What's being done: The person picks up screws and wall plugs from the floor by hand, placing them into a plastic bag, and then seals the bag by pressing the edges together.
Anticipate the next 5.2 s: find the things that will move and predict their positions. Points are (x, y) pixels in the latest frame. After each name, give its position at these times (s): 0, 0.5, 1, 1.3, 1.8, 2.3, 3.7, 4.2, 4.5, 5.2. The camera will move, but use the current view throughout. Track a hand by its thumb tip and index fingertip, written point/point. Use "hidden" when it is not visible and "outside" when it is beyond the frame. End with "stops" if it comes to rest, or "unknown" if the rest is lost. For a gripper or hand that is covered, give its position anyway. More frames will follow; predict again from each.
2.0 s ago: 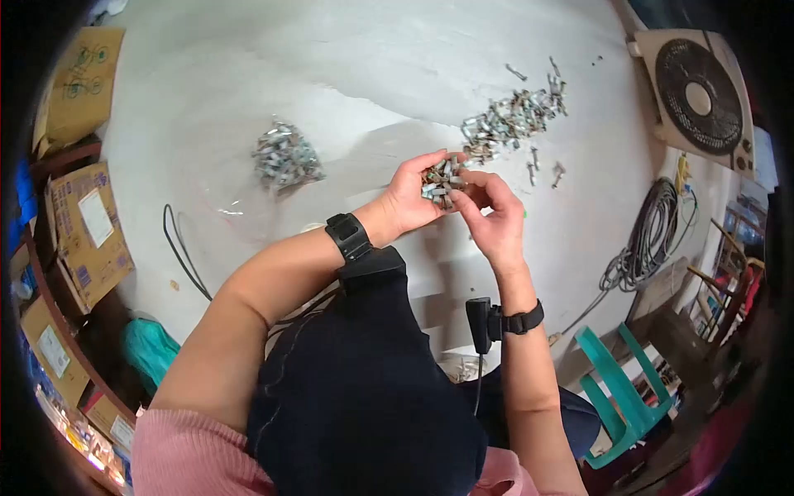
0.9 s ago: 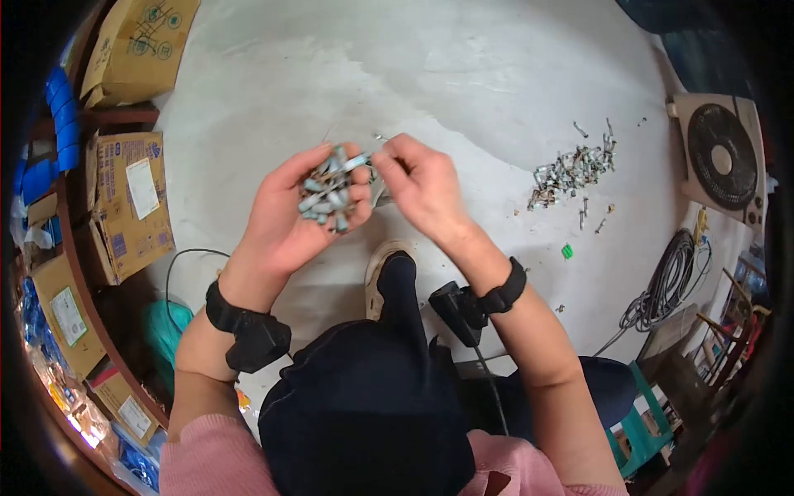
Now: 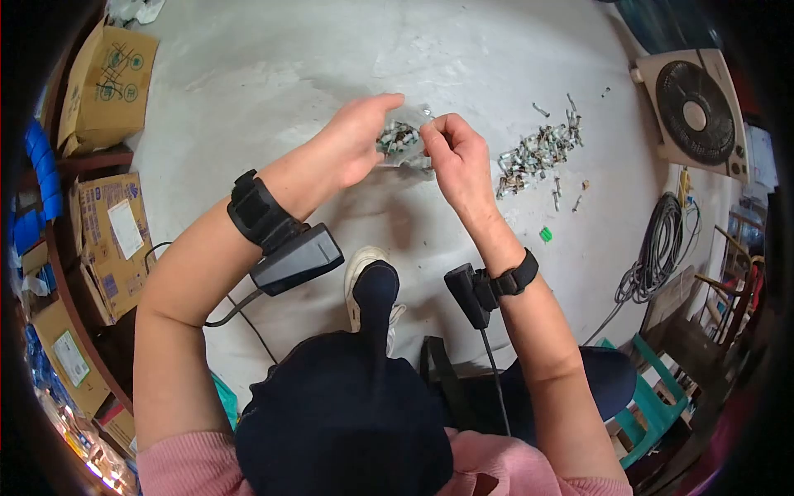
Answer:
clear zip bag of screws: (404, 140) (406, 133) (418, 103) (426, 107) (419, 122) stops
handful of screws and wall plugs: hidden hidden hidden hidden hidden hidden (522, 204) (528, 192) (512, 189) (523, 200)
left hand: (398, 93)/(405, 110) (389, 93)/(399, 86) (375, 56)/(389, 51) (406, 71)/(406, 61) (615, 73)/(590, 56) (586, 258)/(580, 261) (525, 182)/(533, 195) (524, 167)/(538, 176) (510, 163)/(519, 179) (520, 169)/(535, 177)
right hand: (428, 129)/(430, 139) (406, 199)/(421, 180) (472, 110)/(475, 108) (492, 110)/(497, 101) (615, 150)/(616, 140) (589, 200)/(594, 196) (553, 202)/(557, 198) (560, 190)/(553, 189) (554, 211)/(561, 204) (551, 194)/(553, 189)

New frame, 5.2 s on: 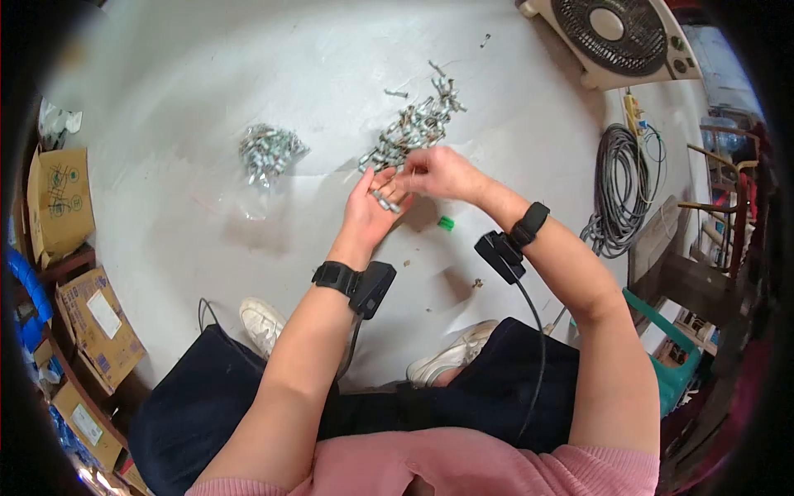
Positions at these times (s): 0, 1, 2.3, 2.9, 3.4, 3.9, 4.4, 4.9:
handful of screws and wall plugs: (386, 201) (374, 227) (363, 200) (348, 182) (386, 221) (403, 229) (401, 227) (392, 223)
left hand: (372, 170)/(392, 171) (364, 201)/(381, 204) (348, 176)/(364, 179) (334, 152)/(355, 156) (386, 192)/(402, 201) (403, 197)/(414, 208) (399, 202)/(414, 209) (389, 201)/(403, 197)
right hand: (406, 184)/(415, 177) (481, 47)/(481, 37) (384, 204)/(387, 199) (405, 99)/(408, 84) (477, 171)/(471, 166) (469, 185)/(466, 179) (453, 194)/(454, 187) (430, 198)/(432, 198)

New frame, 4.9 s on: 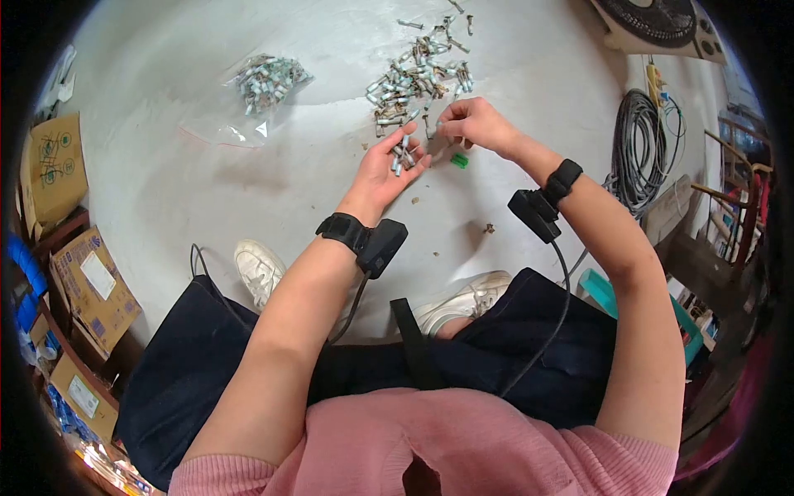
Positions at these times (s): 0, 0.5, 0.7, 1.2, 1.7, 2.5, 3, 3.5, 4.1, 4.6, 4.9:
handful of screws and wall plugs: (402, 155) (395, 158) (394, 156) (385, 156) (398, 151) (399, 148) (402, 140) (266, 179) (352, 158) stops
left hand: (400, 130)/(415, 127) (389, 126)/(405, 128) (388, 126)/(407, 130) (376, 126)/(391, 133) (390, 119)/(411, 122) (385, 118)/(409, 124) (404, 106)/(420, 115) (305, 142)/(307, 171) (365, 131)/(381, 141) (376, 122)/(387, 141) (359, 120)/(382, 137)
right hand: (445, 128)/(446, 130) (462, 129)/(463, 120) (466, 139)/(466, 127) (430, 138)/(441, 135) (416, 142)/(427, 133) (435, 112)/(439, 117) (485, 76)/(487, 70) (471, 108)/(475, 109) (450, 105)/(449, 109) (469, 70)/(481, 78) (459, 79)/(459, 84)

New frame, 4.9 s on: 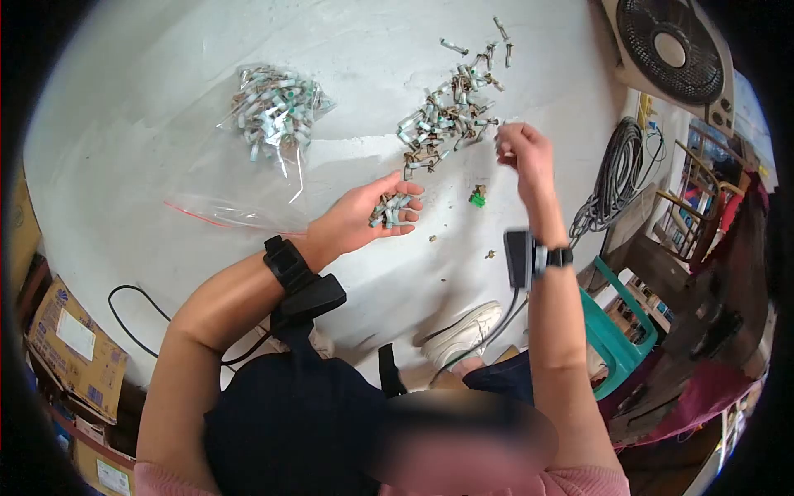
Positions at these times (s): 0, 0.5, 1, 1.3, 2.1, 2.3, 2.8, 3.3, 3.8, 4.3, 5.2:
handful of screws and wall plugs: (390, 210) (368, 223) (363, 225) (346, 231) (339, 243) (344, 243) (361, 250) (346, 248) (344, 247) (343, 241) (339, 247)
left hand: (397, 171)/(420, 191) (377, 190)/(394, 206) (368, 189)/(392, 201) (350, 197)/(371, 208) (343, 211)/(362, 221) (348, 212)/(366, 222) (370, 220)/(388, 230) (353, 219)/(370, 229) (347, 215)/(367, 226) (344, 210)/(367, 217) (340, 215)/(363, 225)
right hand: (504, 133)/(500, 134) (450, 169)/(452, 162) (425, 199)/(426, 180) (446, 185)/(457, 184) (454, 236)/(458, 236) (440, 250)/(446, 248) (412, 252)/(419, 247) (449, 201)/(447, 204) (425, 202)/(427, 189) (414, 220)/(411, 223) (430, 188)/(430, 173)

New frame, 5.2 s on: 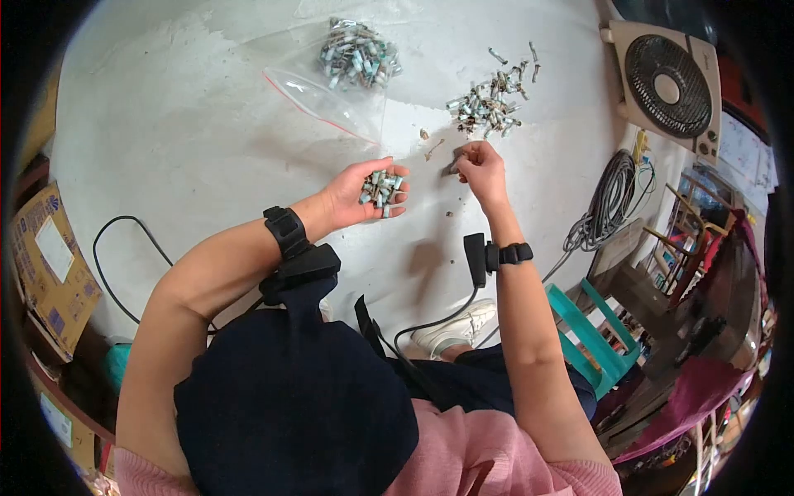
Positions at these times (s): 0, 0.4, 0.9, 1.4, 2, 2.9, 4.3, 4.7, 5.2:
handful of screws and wall plugs: (381, 190) (364, 196) (295, 124) (328, 83) hidden hidden hidden hidden hidden
handful of screws and wall plugs: hidden hidden hidden hidden hidden (431, 114) (493, 208) (473, 206) (474, 206)
pile of screws and wall plugs: (488, 104) (488, 104) (488, 104) (488, 104) (489, 104) (498, 131) stops
left hand: (390, 159)/(407, 174) (376, 161)/(397, 176) (277, 82)/(324, 76) (292, 56)/(325, 56) (419, 117)/(432, 155) (432, 124)/(435, 104) (504, 193)/(509, 193) (486, 191)/(490, 196) (486, 192)/(492, 197)
right hand: (463, 162)/(465, 149) (409, 158)/(414, 134) (350, 98)/(359, 98) (365, 72)/(378, 71) (474, 110)/(482, 95) (535, 183)/(536, 178) (527, 212)/(525, 211) (511, 185)/(513, 175) (526, 187)/(519, 191)

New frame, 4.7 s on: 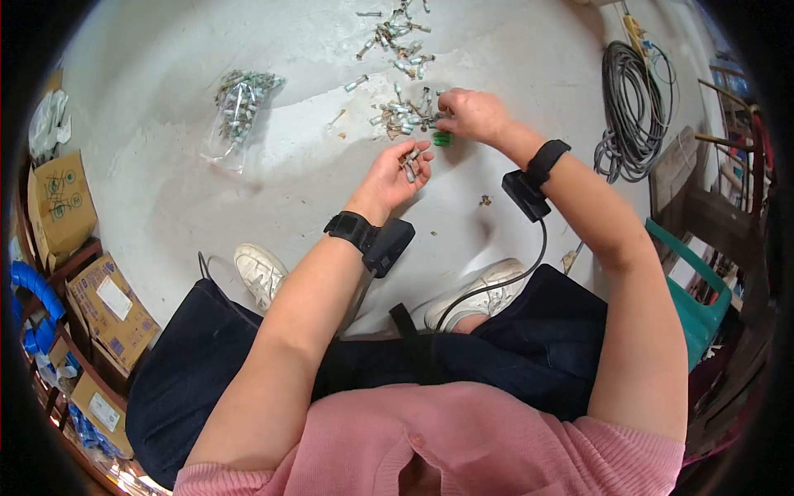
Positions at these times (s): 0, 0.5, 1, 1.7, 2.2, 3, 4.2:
handful of screws and wall plugs: (411, 162) (413, 162) (417, 160) (420, 165) (422, 174) (428, 170) (426, 165)
right hand: (448, 122)/(449, 112) (461, 115)/(464, 124) (445, 121)/(455, 118) (449, 111)/(458, 109) (444, 121)/(448, 112) (503, 117)/(490, 111) (466, 121)/(468, 112)

